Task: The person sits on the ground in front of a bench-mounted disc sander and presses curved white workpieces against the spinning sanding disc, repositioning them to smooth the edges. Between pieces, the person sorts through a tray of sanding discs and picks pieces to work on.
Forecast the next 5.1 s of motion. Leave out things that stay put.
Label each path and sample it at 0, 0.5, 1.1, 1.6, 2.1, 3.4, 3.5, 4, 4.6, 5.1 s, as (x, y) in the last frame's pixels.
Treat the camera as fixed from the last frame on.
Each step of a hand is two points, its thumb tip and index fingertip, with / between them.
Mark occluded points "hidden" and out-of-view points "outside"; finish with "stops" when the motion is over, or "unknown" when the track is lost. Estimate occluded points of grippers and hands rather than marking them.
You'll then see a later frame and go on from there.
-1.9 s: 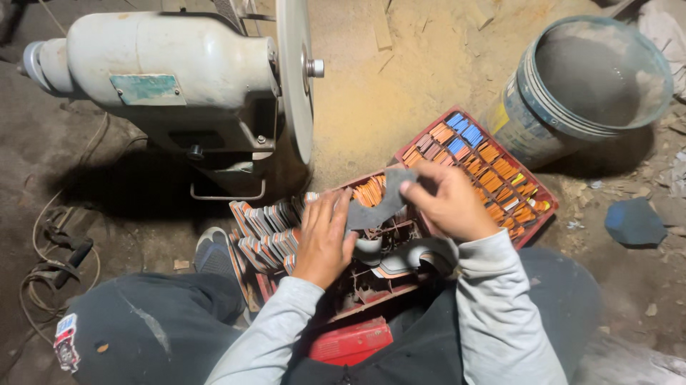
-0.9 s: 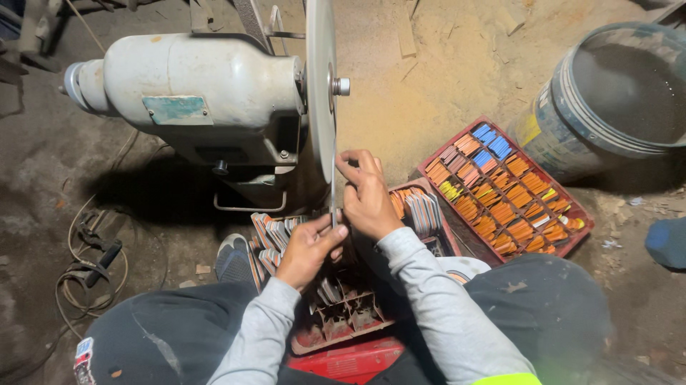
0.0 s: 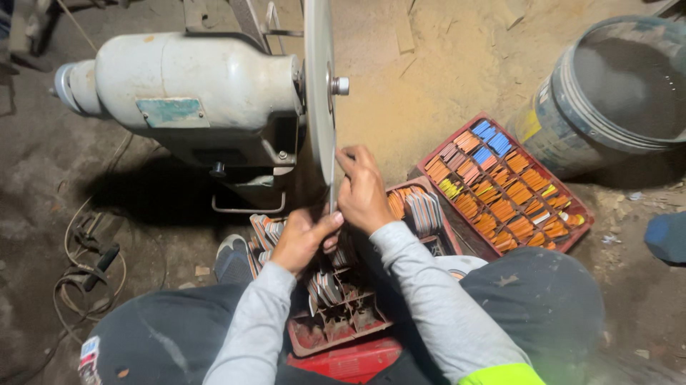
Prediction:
curved gray-white flat workpiece: (333, 184) (336, 223) (333, 167) (338, 224) (354, 234) (331, 212) (334, 202) (329, 169) (335, 212) (329, 176)
left hand: (342, 214)/(342, 214) (308, 262)/(297, 234) (342, 191)/(338, 199) (331, 262)/(320, 242) (353, 279)/(336, 221) (341, 257)/(314, 221) (350, 244)/(329, 211) (338, 203)/(339, 195) (351, 256)/(326, 219) (339, 204)/(341, 195)
right hand: (351, 177)/(336, 147) (368, 225)/(345, 214) (352, 158)/(336, 122) (372, 231)/(348, 204) (375, 230)/(371, 213) (355, 205)/(347, 206) (353, 190)/(342, 187) (347, 166)/(330, 150) (356, 200)/(344, 197) (346, 168)/(330, 152)

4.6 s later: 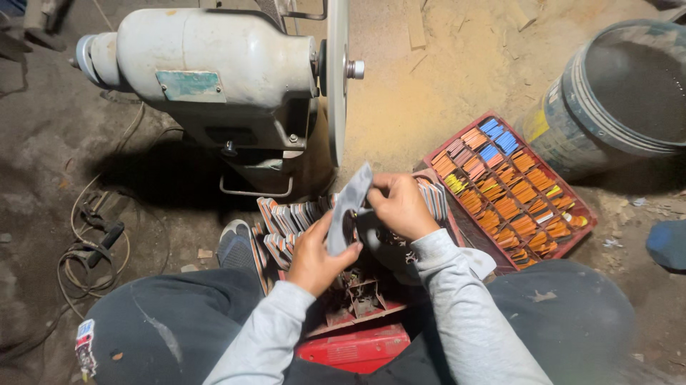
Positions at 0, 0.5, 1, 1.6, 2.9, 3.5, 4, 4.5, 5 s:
curved gray-white flat workpiece: (346, 203) (343, 167) (335, 220) (342, 218) (342, 222) (344, 180) (351, 184) (344, 164) (351, 204)
left hand: (360, 248)/(336, 209) (352, 195)/(354, 187) (340, 265)/(316, 227) (352, 264)/(355, 235) (349, 266)/(344, 238) (351, 229)/(345, 201) (356, 231)/(351, 207) (348, 208)/(350, 192) (339, 246)/(331, 216)
right hand: (368, 192)/(356, 189) (360, 160)/(345, 143) (365, 219)/(350, 217) (358, 209)/(349, 196) (365, 219)/(346, 208) (357, 181)/(345, 158) (372, 185)/(358, 174) (356, 169)/(346, 139) (375, 213)/(355, 201)

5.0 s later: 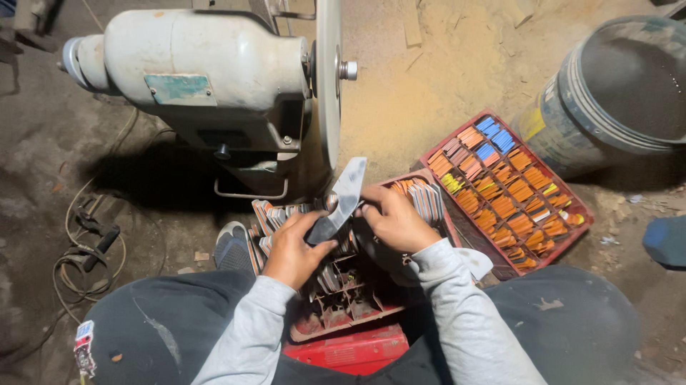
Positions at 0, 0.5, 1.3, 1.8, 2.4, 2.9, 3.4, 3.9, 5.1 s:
curved gray-white flat workpiece: (344, 201) (338, 156) (344, 216) (338, 165) (352, 223) (349, 229) (346, 183) (336, 180) (325, 216)
left hand: (333, 244)/(324, 213) (345, 187)/(344, 182) (347, 269)/(334, 236) (342, 208)/(344, 189) (337, 274)/(334, 241) (347, 263)/(332, 228) (355, 222)/(339, 197) (341, 212)/(349, 207) (333, 252)/(309, 228)
right hand: (368, 210)/(348, 198) (351, 159)/(342, 123) (354, 239)/(348, 209) (351, 168)/(339, 136) (373, 249)/(360, 221) (378, 236)/(363, 216) (376, 172)/(361, 167) (357, 182)/(342, 161) (361, 214)/(347, 208)

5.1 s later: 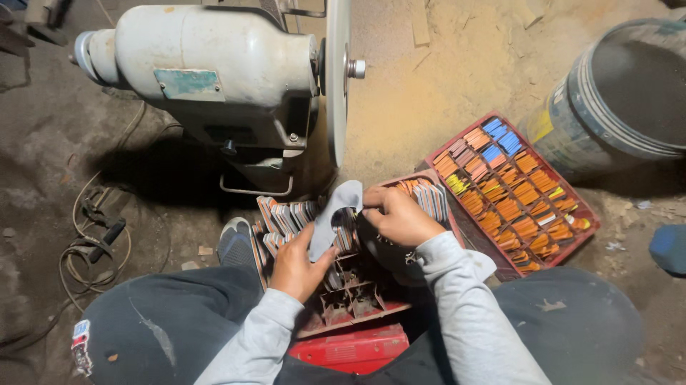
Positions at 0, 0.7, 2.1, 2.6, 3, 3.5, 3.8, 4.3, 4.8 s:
curved gray-white flat workpiece: (330, 214) (343, 170) (375, 203) (345, 158) (342, 208) (342, 182) (347, 210) (407, 240) (435, 267)
left hand: (337, 250)/(314, 225) (344, 196)/(348, 201) (375, 258)/(356, 213) (345, 196)/(345, 188) (335, 248)/(327, 221) (348, 226)/(345, 199) (350, 257)/(348, 232) (381, 287)/(376, 258) (380, 263)/(389, 246)
right hand: (367, 213)/(353, 206) (359, 165)/(346, 143) (372, 221)/(386, 213) (358, 169)/(348, 135) (367, 214)/(345, 195) (360, 187)/(349, 162) (362, 211)/(349, 191) (438, 242)/(426, 231) (464, 257)/(461, 251)

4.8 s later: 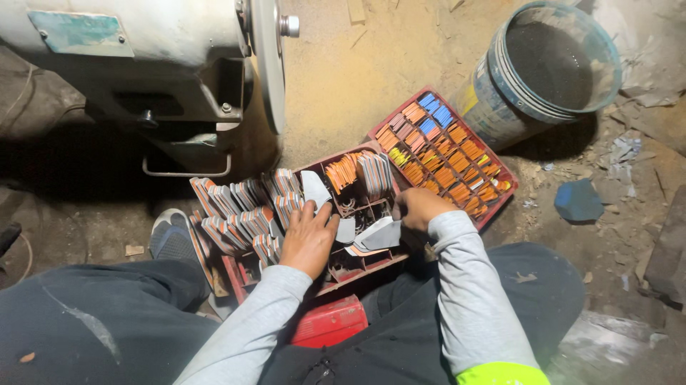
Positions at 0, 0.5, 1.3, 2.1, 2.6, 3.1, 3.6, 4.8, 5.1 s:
curved gray-white flat workpiece: (379, 233) (419, 217) stops
curved gray-white flat workpiece: (327, 211) (350, 207) (305, 153) (352, 178) (294, 129) (282, 124) (292, 177) (286, 182) (288, 144)
left hand: (326, 233)/(334, 216) (348, 226)/(344, 200) (313, 193)/(306, 178) (335, 204)/(348, 214) (302, 171)/(300, 164) (293, 159)/(293, 161) (294, 214)/(270, 190) (286, 220)/(264, 195) (301, 186)/(300, 175)
right hand: (405, 220)/(402, 215) (390, 194)/(389, 187) (322, 136)/(313, 127) (385, 129)/(385, 137) (311, 129)/(299, 105) (301, 128)/(288, 101) (323, 169)/(299, 159) (321, 175)/(300, 165) (310, 146)/(291, 120)

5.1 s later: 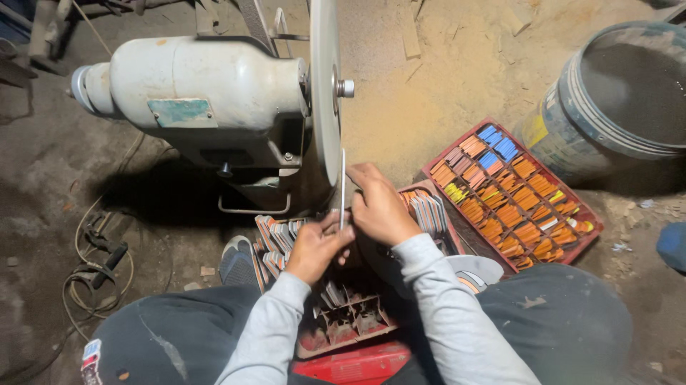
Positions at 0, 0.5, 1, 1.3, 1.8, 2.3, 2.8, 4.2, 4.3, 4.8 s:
curved gray-white flat workpiece: (343, 190) (339, 166) (338, 205) (350, 218) (339, 167) (336, 184) (338, 228) (337, 170) (337, 172) (332, 228)
left hand: (354, 231)/(354, 217) (348, 200)/(346, 203) (348, 254)/(354, 238) (345, 258)/(329, 225) (347, 207)/(346, 200) (344, 228)/(346, 224) (337, 268)/(314, 246) (351, 207)/(347, 189) (350, 213)/(346, 195) (345, 271)/(321, 232)
right hand: (363, 193)/(346, 168) (357, 169)/(341, 141) (354, 211)/(340, 187) (376, 212)/(357, 202) (358, 171)/(341, 138) (352, 190)/(341, 160) (353, 253)/(344, 213) (359, 173)/(339, 147) (358, 178)/(341, 154) (362, 228)/(343, 223)

